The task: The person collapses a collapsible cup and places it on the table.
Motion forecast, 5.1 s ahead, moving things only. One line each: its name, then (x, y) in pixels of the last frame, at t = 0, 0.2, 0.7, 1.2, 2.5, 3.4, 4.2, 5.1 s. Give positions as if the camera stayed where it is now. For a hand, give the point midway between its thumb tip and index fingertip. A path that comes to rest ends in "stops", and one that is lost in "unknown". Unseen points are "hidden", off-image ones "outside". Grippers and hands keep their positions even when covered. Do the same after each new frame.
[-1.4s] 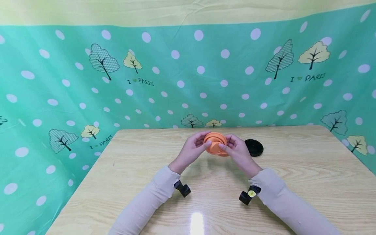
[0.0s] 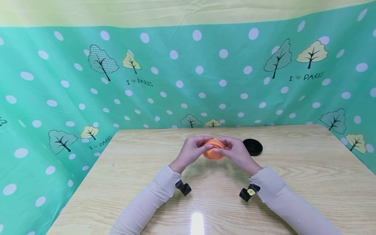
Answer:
left hand: (212, 143) (210, 139) (209, 136) (210, 137) (207, 145) (207, 149) (208, 144) (207, 146)
right hand: (212, 147) (213, 146) (216, 140) (216, 141) (214, 147) (215, 143) (214, 142) (212, 144)

